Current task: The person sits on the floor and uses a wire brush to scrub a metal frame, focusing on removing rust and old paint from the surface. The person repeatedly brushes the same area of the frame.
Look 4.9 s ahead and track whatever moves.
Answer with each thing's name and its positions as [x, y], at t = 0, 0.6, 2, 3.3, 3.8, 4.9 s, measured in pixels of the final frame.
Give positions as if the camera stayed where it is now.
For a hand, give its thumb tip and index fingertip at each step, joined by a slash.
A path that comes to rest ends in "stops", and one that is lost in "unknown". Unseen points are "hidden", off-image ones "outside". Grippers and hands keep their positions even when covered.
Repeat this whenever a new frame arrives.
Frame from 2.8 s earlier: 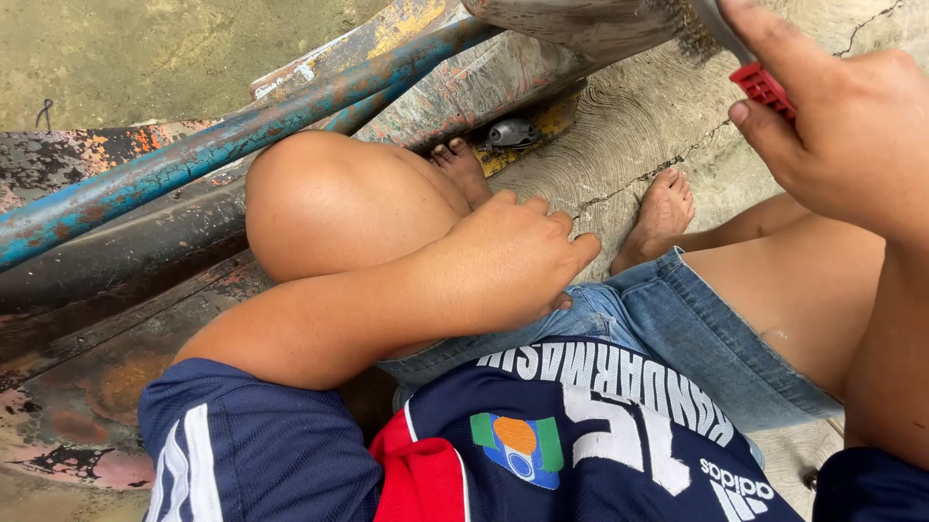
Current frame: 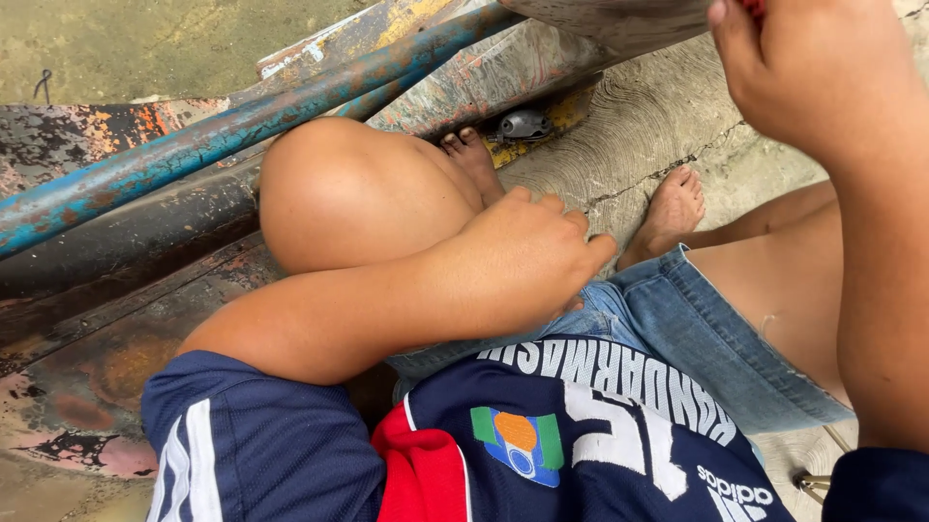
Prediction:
wire brush with red handle: [753, 6] [722, 16] outside outside outside outside
left hand: [582, 308]/[586, 256] [739, 329]/[740, 308] [608, 349]/[614, 295] [582, 279]/[583, 274] stops
right hand: [725, 5]/[760, 19] [704, 81]/outside outside [715, 42]/outside [703, 1]/outside [728, 20]/outside

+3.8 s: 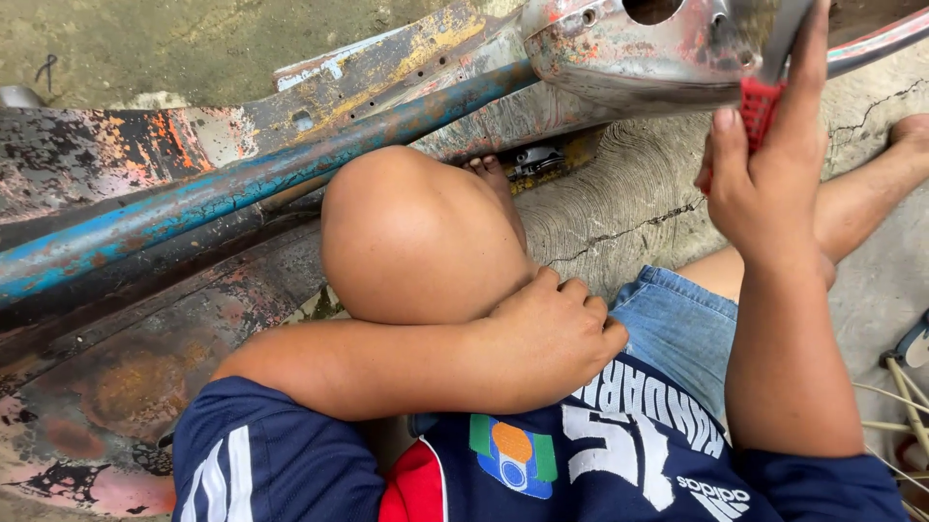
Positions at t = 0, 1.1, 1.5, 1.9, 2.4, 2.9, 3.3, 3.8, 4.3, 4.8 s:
wire brush with red handle: [775, 55] [798, 69] [777, 115] [779, 93] [777, 69] [763, 81] [783, 132] [785, 141] [774, 109] [763, 38]
left hand: [593, 342]/[591, 338] [592, 342]/[588, 338] [593, 341]/[588, 336] [591, 343]/[588, 340] [596, 342]/[590, 341] [596, 346]/[591, 340] [583, 322]/[583, 273] [590, 323]/[589, 304] [590, 337]/[590, 319] [592, 364]/[595, 319]
right hand: [734, 108]/[823, 6] [756, 129]/[846, 26] [760, 191]/[800, 98] [747, 159]/[803, 64] [744, 126]/[808, 32] [730, 129]/[789, 37] [747, 179]/[817, 105] [753, 195]/[816, 116] [735, 158]/[811, 90] [731, 90]/outside

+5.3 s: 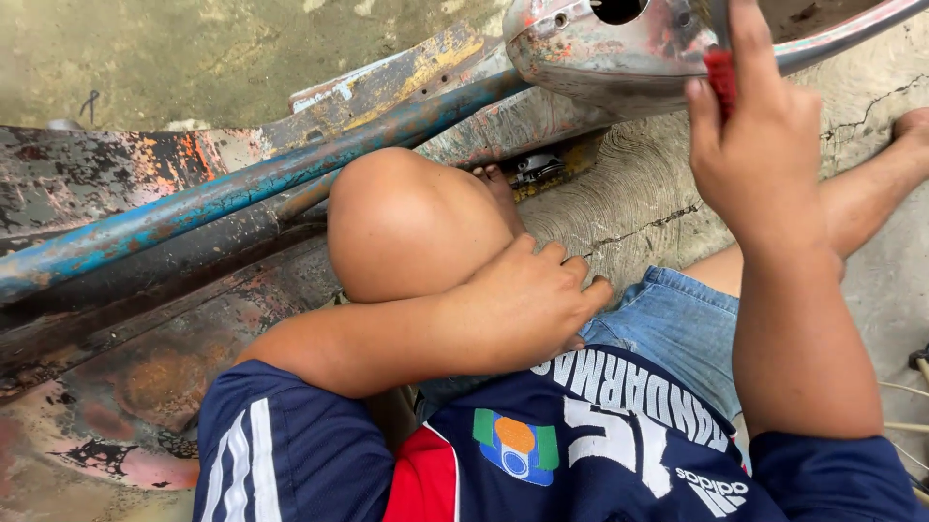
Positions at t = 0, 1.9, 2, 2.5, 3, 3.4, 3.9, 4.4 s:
wire brush with red handle: [718, 29] hidden [721, 24] [704, 17] [718, 31] [730, 42] [729, 77] [731, 57]
left hand: [582, 344]/[588, 296] [595, 344]/[600, 299] [592, 330]/[594, 300] [596, 316]/[597, 307] [598, 329]/[597, 310] [601, 325]/[597, 313] [597, 315]/[593, 305] [595, 353]/[603, 300]

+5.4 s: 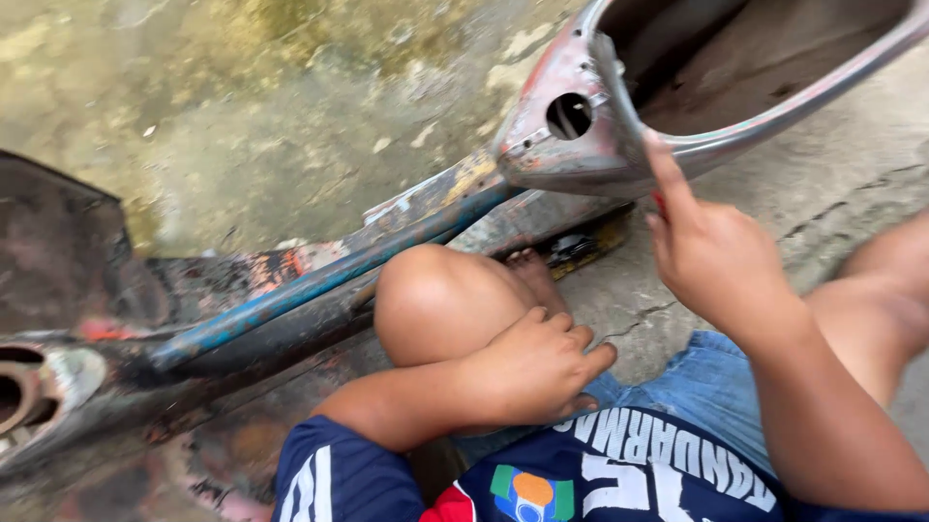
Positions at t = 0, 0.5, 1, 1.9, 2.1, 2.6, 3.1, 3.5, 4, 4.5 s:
wire brush with red handle: [637, 136] [647, 94] [628, 97] [678, 174] [632, 123] [654, 158] [670, 168] [680, 172] [681, 172] [669, 157]
left hand: [592, 410]/[596, 360] [683, 434]/[685, 377] [741, 375]/[730, 368] [654, 354]/[660, 293] [660, 345]/[664, 293] [639, 311]/[642, 281] [625, 291]/[630, 263] [618, 287]/[624, 260] stops
right hand: [651, 221]/[652, 130] [669, 169]/[665, 87] [657, 161]/[646, 94] [706, 228]/[701, 174] [668, 181]/[660, 122] [683, 217]/[682, 161] [697, 234]/[694, 172] [709, 239]/[705, 179] [708, 238]/[706, 177] [694, 220]/[693, 157]

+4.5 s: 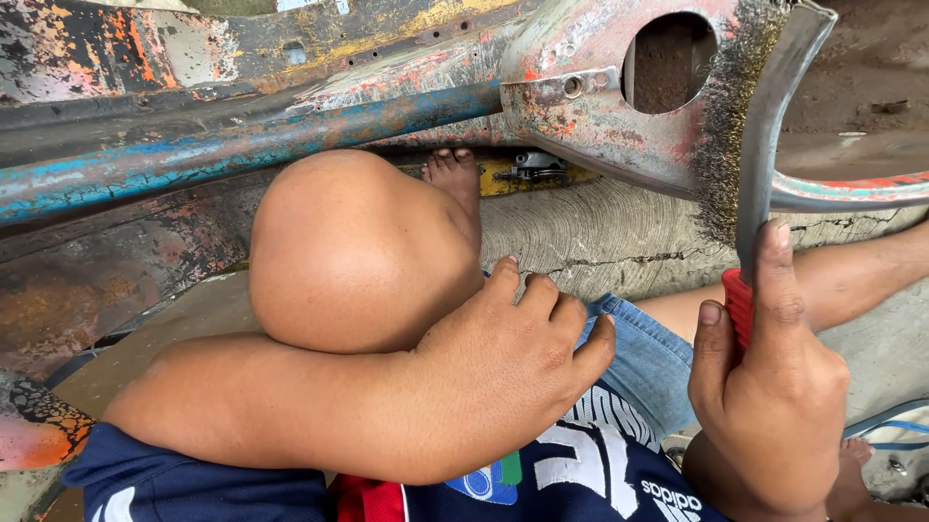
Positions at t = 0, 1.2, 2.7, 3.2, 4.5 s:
wire brush with red handle: [752, 206] [751, 186] [787, 160] [765, 151] [731, 166]
left hand: [585, 366]/[606, 322] [581, 366]/[604, 321] [597, 496]/[608, 458] [597, 422]/[613, 399] [593, 410]/[611, 383]
right hand: [719, 304]/[787, 236] [712, 286]/[783, 215] [760, 281]/[838, 228] [735, 283]/[793, 237] [709, 296]/[767, 240]

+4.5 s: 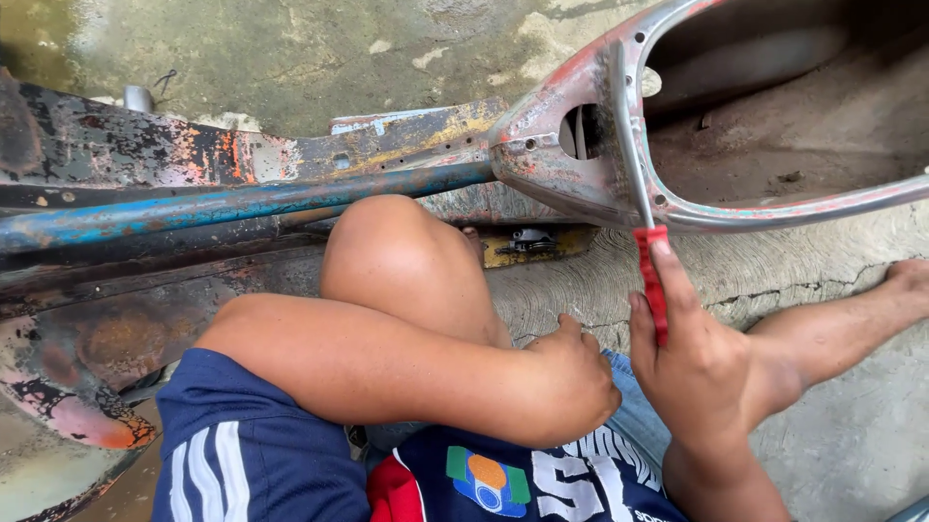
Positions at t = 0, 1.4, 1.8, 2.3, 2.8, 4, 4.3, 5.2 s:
wire brush with red handle: [642, 194] [649, 172] [653, 170] [653, 180] [653, 176] [660, 198] [659, 196] [650, 186]
left hand: [582, 410]/[599, 394] [597, 400]/[602, 387] [597, 397]/[605, 384] [597, 400]/[607, 386] [593, 405]/[610, 390] [595, 399]/[608, 386] [596, 405]/[609, 389] [600, 395]/[609, 381]
right hand: [650, 290]/[675, 239] [640, 264]/[672, 234] [641, 261]/[691, 222] [651, 267]/[679, 242] [654, 268]/[675, 247] [679, 276]/[737, 274] [690, 261]/[817, 259] [647, 279]/[684, 246]

